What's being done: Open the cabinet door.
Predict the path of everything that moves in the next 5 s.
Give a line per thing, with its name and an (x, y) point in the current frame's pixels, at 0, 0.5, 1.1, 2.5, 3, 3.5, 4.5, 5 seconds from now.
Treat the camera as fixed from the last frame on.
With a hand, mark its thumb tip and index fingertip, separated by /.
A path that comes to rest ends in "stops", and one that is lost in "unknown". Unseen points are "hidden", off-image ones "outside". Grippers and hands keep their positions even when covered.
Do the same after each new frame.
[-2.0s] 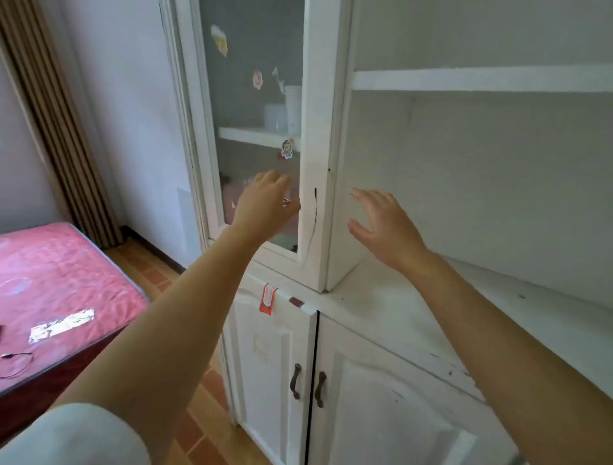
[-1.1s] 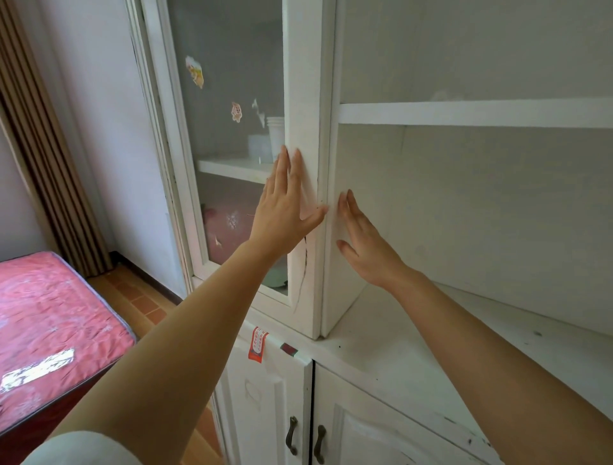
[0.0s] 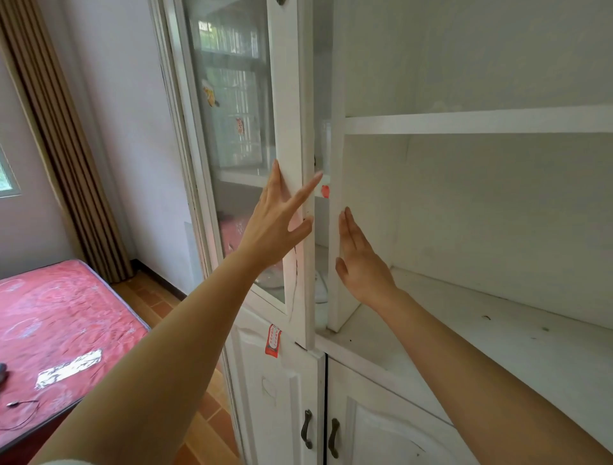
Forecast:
white glass-paned cabinet door: (243, 149) (245, 142) (226, 156) (134, 172) (99, 173) (88, 179) (87, 177) (148, 204)
left hand: (314, 217)/(317, 168) (326, 220)/(323, 187) (276, 230)/(281, 195) (99, 265)/(84, 208) (42, 257)/(29, 211) (8, 254)/outside (64, 271)/(28, 234) (191, 279)/(188, 247)
right hand: (339, 255)/(344, 208) (332, 260)/(343, 212) (325, 276)/(333, 231) (289, 357)/(280, 322) (266, 347)/(259, 317) (256, 346)/(250, 314) (255, 341)/(254, 308) (265, 317)/(270, 287)

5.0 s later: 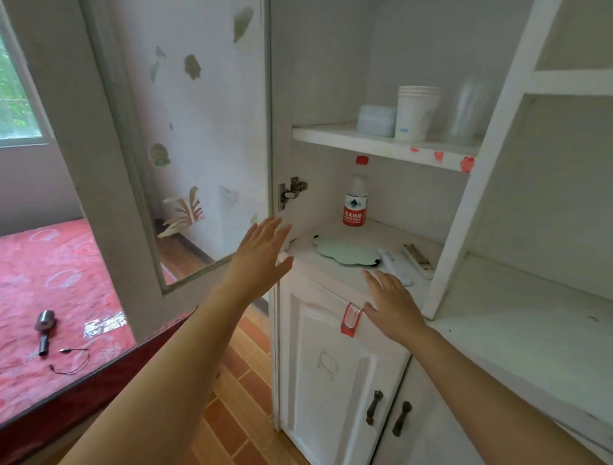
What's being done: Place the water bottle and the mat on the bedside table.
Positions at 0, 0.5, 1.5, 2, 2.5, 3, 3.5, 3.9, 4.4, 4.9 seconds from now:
water bottle with red cap: (356, 195) (356, 195) (356, 195) (356, 195) (356, 195) (356, 195) (356, 195) (359, 193) (360, 196) (362, 208)
pale green cloud-shaped mat (eye mask): (346, 250) (346, 250) (348, 257) (349, 258) (340, 258) (336, 261) (341, 260) (341, 261) (341, 260) (336, 261)
left hand: (295, 252)/(291, 216) (346, 273)/(344, 249) (346, 264)/(345, 253) (334, 254)/(341, 248) (323, 245)/(332, 238) (320, 249)/(328, 240) (328, 253)/(332, 239) (329, 252)/(332, 239) (327, 251)/(332, 239) (320, 254)/(325, 243)
right hand: (363, 299)/(365, 266) (400, 292)/(396, 265) (370, 281)/(368, 266) (371, 281)/(369, 268) (371, 273)/(372, 275) (359, 237)/(373, 225) (350, 224)/(364, 213) (344, 215)/(362, 208) (349, 218)/(366, 212) (353, 232)/(372, 222)

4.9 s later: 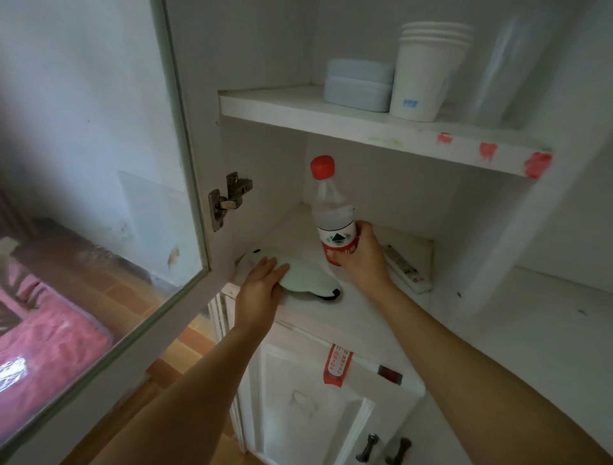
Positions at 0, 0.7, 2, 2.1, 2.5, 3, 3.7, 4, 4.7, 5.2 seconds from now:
water bottle with red cap: (333, 214) (438, 311) hidden hidden hidden hidden hidden hidden hidden hidden
pale green cloud-shaped mat (eye mask): (296, 274) (300, 364) hidden hidden hidden hidden hidden hidden hidden hidden
left hand: (280, 281)/(285, 262) (276, 389)/(284, 354) unknown
right hand: (325, 249)/(347, 231) (407, 376)/(433, 326) unknown

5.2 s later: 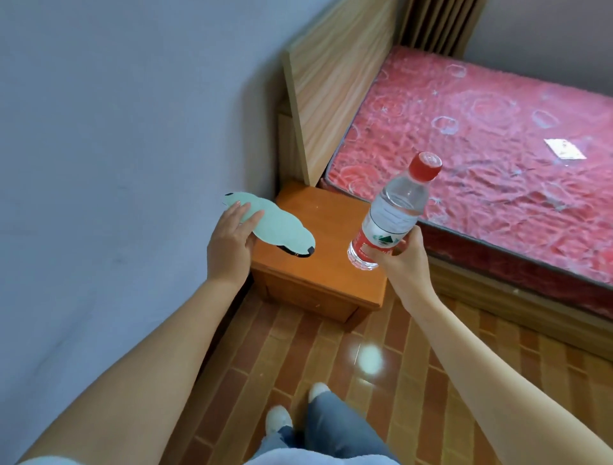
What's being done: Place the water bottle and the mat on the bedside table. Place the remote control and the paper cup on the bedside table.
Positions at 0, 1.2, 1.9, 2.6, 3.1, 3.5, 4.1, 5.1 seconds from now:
water bottle with red cap: (394, 213) (381, 110) (344, 162) (341, 165) (346, 167) (352, 165) (352, 165) hidden
pale green cloud-shaped mat (eye mask): (271, 223) (318, 135) (306, 174) (309, 185) (313, 185) (308, 178) (308, 178) hidden
left hand: (250, 236)/(256, 211) (296, 157)/(306, 148) (295, 193)/(299, 183) (300, 214)/(303, 202) (305, 214)/(307, 203) (308, 202)/(308, 192) (349, 178)/(357, 167) outside
right hand: (362, 247)/(393, 217) (364, 169)/(387, 158) (337, 197)/(354, 192) (336, 196)/(353, 190) (339, 198)/(358, 193) (350, 203)/(368, 195) (415, 199)/(434, 182) outside

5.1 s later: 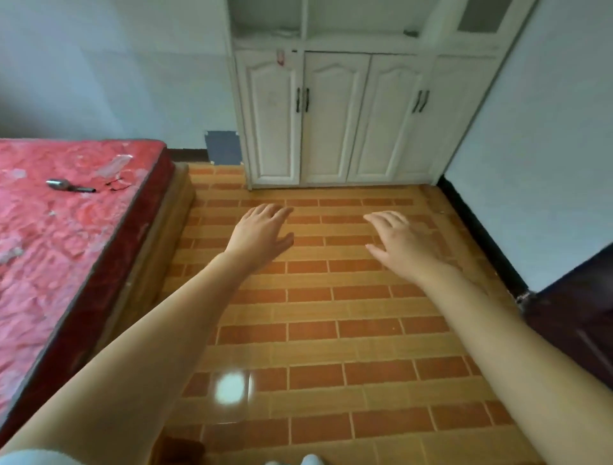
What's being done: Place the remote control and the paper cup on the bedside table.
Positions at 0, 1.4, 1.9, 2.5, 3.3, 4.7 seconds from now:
left hand: (296, 230)/(292, 200) (343, 171)/(338, 155) (341, 120)/(336, 109) (333, 78)/(326, 70) (290, 51)/(284, 45) (267, 36)/(263, 33)
right hand: (365, 242)/(365, 211) (404, 173)/(403, 154) (383, 122)/(385, 108) (368, 79)/(367, 71) (319, 50)/(317, 42) (284, 31)/(285, 27)

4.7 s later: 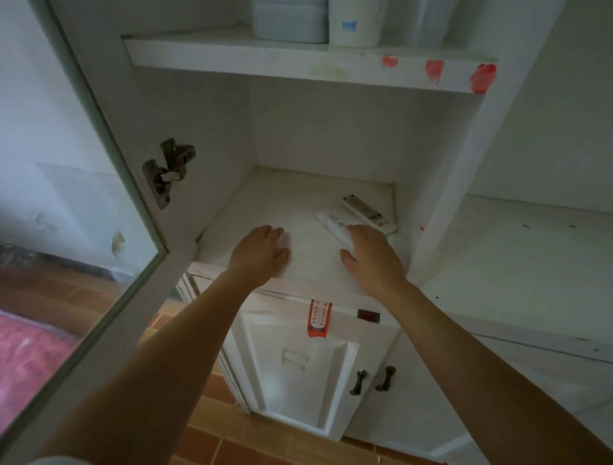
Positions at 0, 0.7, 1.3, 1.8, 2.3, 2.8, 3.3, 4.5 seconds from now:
plain white remote control: (337, 228) (342, 229) (347, 237) (345, 237) (352, 229) (373, 224) (410, 128) (467, 23)
left hand: (286, 247)/(281, 229) (289, 243)/(281, 242) (287, 243)/(280, 243) (292, 243)/(280, 239) (295, 236)/(289, 211) (302, 203)/(293, 168) (284, 111)/(266, 50) outside
right hand: (342, 247)/(347, 227) (352, 244)/(358, 223) (357, 247)/(359, 234) (350, 249)/(359, 226) (364, 248)/(373, 222) (403, 258)/(404, 218) (464, 184)/(474, 110) (497, 54)/outside

